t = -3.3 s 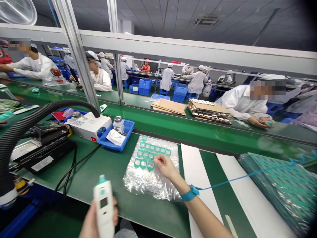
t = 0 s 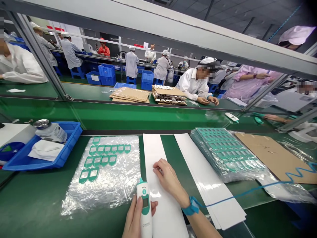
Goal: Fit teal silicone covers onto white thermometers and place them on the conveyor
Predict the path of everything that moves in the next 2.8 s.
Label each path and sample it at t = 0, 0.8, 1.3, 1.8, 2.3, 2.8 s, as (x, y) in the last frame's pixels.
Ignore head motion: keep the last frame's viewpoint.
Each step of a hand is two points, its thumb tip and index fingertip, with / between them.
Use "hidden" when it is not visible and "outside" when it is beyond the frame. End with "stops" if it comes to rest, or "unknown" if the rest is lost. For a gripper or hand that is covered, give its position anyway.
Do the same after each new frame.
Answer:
right hand: (156, 169)/(154, 170) (154, 172)/(152, 173) (146, 186)/(150, 189) (139, 195)/(145, 199) (140, 196)/(144, 201) (141, 196)/(143, 199)

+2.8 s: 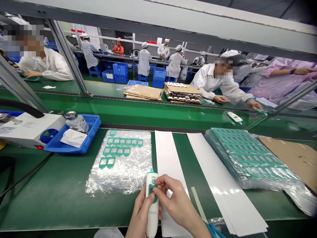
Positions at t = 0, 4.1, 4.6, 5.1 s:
white thermometer: (152, 203) (137, 100) stops
right hand: (154, 187)/(156, 190) (167, 109)/(167, 108) (168, 107)/(169, 109) (176, 140)/(175, 138)

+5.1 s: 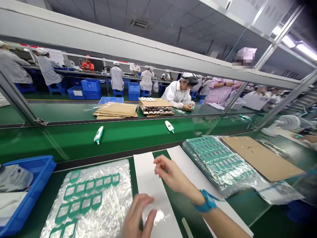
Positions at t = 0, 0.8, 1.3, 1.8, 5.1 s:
white thermometer: (169, 126) (169, 126) (169, 126) (169, 126) outside
teal screen cover: (115, 179) (115, 179) (115, 179) (115, 179) (112, 234)
right hand: (155, 168)/(154, 165) (172, 217)/(169, 219) outside outside (114, 218)/(119, 220)

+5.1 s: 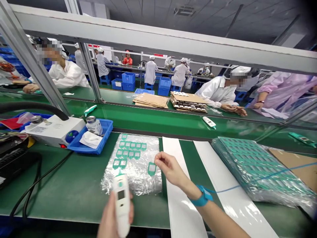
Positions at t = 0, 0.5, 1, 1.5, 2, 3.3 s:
white thermometer: (122, 204) (158, 198) (162, 209) (172, 202) (171, 198) (168, 199)
teal screen cover: (152, 169) (157, 191) (157, 220) (168, 199) (168, 197) (167, 191)
left hand: (114, 189)/(128, 197) (150, 182)/(161, 197) unknown
right hand: (154, 161)/(156, 164) (160, 180)/(162, 187) (161, 207)/(159, 193) (190, 178)/(185, 176) (185, 179)/(181, 180) (178, 180)/(180, 185)

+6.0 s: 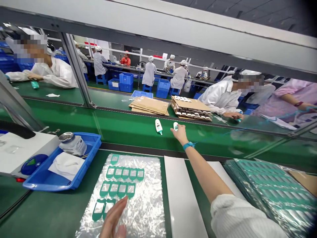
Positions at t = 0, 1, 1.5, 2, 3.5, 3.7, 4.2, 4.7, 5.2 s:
white thermometer: (176, 126) hidden hidden hidden hidden hidden outside outside outside
teal screen cover: (114, 159) (114, 159) (113, 161) (121, 212) outside outside outside outside outside
right hand: (167, 129)/(171, 126) (112, 167)/(109, 169) (116, 155)/(118, 159) (113, 197)/(124, 197) outside outside (203, 234)/(195, 233) (189, 235)/(184, 232) (189, 233)/(186, 236)

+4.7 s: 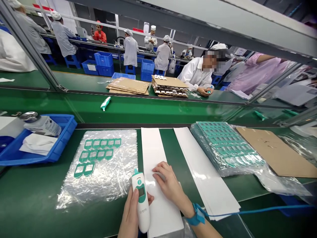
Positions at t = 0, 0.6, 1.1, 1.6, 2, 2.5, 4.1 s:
right hand: (156, 174)/(152, 173) (156, 173)/(153, 175) (158, 173)/(155, 178) (156, 172)/(153, 174) (155, 173)/(153, 178) (153, 174)/(151, 178) (140, 186)/(144, 191)

